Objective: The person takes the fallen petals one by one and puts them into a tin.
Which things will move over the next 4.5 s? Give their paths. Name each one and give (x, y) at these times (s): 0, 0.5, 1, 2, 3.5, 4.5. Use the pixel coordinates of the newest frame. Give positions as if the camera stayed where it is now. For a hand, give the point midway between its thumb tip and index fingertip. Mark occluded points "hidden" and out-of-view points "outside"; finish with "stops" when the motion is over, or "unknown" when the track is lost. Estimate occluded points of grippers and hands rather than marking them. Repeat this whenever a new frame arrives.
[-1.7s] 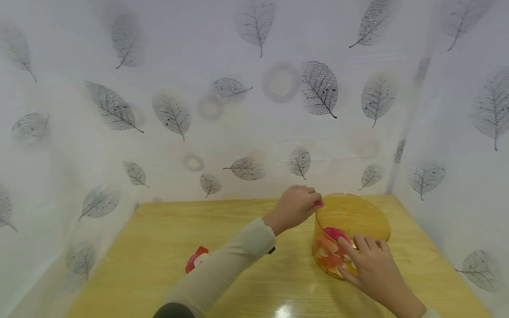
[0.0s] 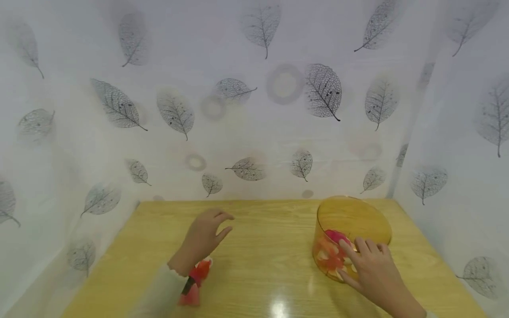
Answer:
orange-red petal: (203, 269) (203, 269) (203, 269) (203, 264) (351, 209) (340, 235)
left hand: (233, 226) (200, 266) (204, 268) (201, 264) (349, 210) (281, 217)

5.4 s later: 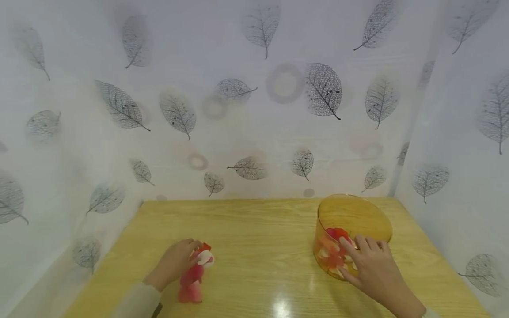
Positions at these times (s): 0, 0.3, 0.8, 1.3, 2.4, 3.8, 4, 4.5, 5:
white petal: (204, 257) (204, 257) (204, 256) (202, 255) (301, 206) (332, 235) stops
left hand: (201, 254) (205, 257) (206, 260) (205, 258) (306, 208) (339, 209) (305, 222) (209, 253) (197, 260)

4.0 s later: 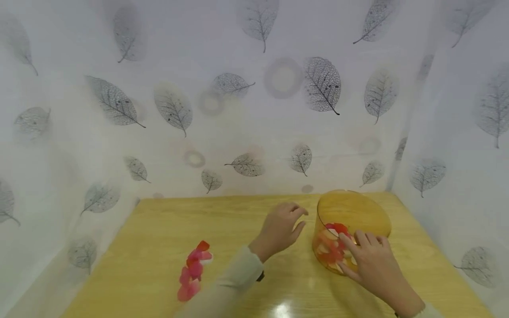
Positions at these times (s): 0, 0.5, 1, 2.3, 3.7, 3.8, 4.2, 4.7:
light pink petal: (196, 255) (194, 255) (192, 255) (252, 213) (332, 228) (332, 228) hidden hidden
left hand: (305, 219) (208, 251) (196, 258) (250, 216) (337, 209) (324, 207) (243, 211) (198, 249)

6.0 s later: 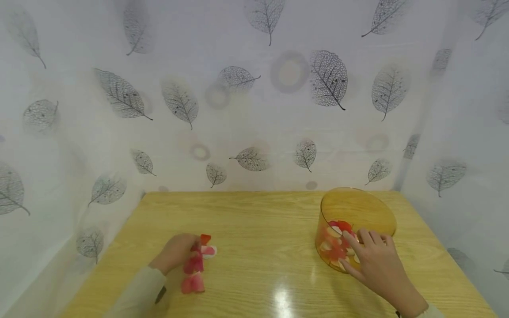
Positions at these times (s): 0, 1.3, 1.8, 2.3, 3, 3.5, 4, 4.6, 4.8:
rose pink petal: (196, 253) (339, 205) hidden hidden hidden hidden hidden hidden hidden
coral pink petal: (198, 284) (198, 284) (198, 284) (198, 284) (198, 284) (198, 284) (199, 281) (208, 264) (209, 260)
left hand: (199, 254) (342, 208) (368, 211) (321, 211) (222, 243) (201, 275) (202, 283) (209, 269) (210, 262)

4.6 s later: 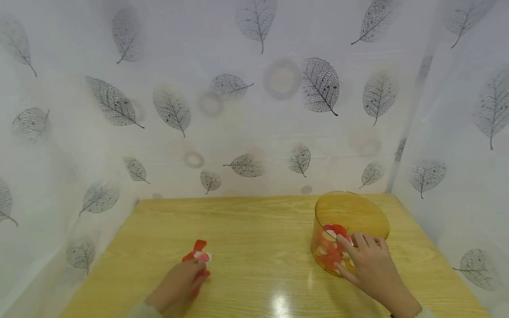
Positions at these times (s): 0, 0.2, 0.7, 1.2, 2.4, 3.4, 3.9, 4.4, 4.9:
coral pink petal: (204, 275) (204, 270) (209, 265) (217, 250) hidden hidden hidden hidden hidden
left hand: (205, 279) (206, 271) (206, 266) (216, 253) (352, 214) (237, 221) (200, 250) (204, 256) (205, 255)

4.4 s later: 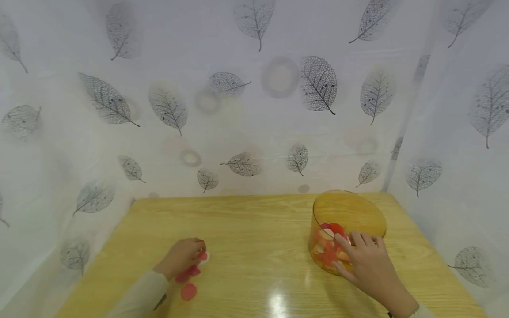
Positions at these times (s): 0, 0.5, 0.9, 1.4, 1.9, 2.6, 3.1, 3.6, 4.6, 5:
pinkish-red petal: (203, 256) (201, 252) (201, 253) (199, 246) (206, 227) (292, 203) (345, 200) (332, 227) stops
left hand: (201, 256) (202, 255) (202, 254) (200, 248) (208, 230) (292, 204) (343, 203) (344, 209) (222, 230) (201, 253)

